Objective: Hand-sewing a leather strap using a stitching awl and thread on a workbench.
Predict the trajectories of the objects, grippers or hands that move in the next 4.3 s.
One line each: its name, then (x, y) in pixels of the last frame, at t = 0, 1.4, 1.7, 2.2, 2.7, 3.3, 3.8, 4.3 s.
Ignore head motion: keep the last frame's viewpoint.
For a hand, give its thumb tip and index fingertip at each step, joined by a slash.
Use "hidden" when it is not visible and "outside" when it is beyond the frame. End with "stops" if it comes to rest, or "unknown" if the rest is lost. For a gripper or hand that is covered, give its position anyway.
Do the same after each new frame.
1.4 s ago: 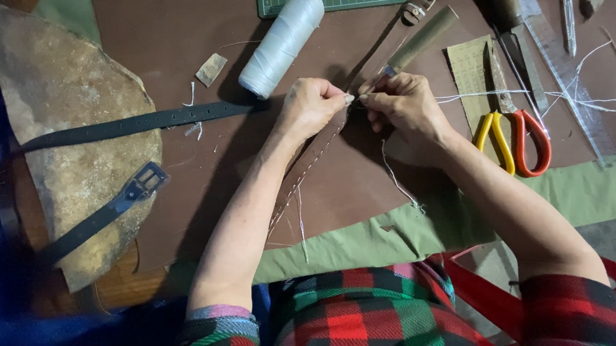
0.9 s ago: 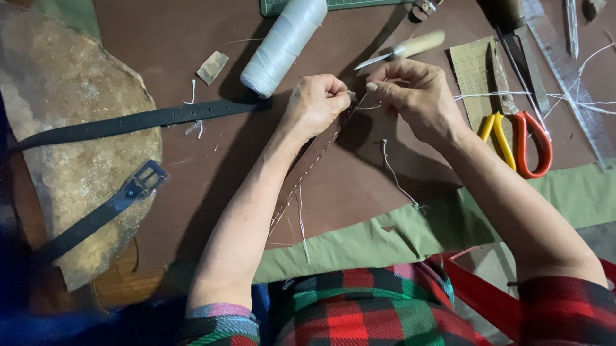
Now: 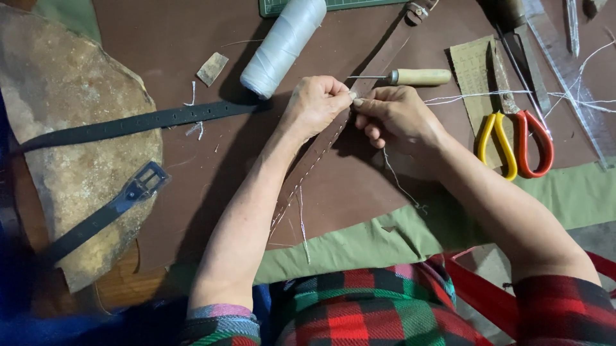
wooden-handled stitching awl: (410, 77) (428, 83) (441, 99) (418, 99) (414, 98) (406, 100) (414, 96) (409, 101)
needle with white thread: (358, 102) (385, 105) stops
right hand: (355, 103)/(358, 111) (436, 106)/(444, 87) (461, 93)/(472, 86) (437, 91)/(446, 88) (435, 89)/(441, 89) (413, 101)/(419, 93) (429, 104)/(417, 92) (420, 111)/(415, 96)

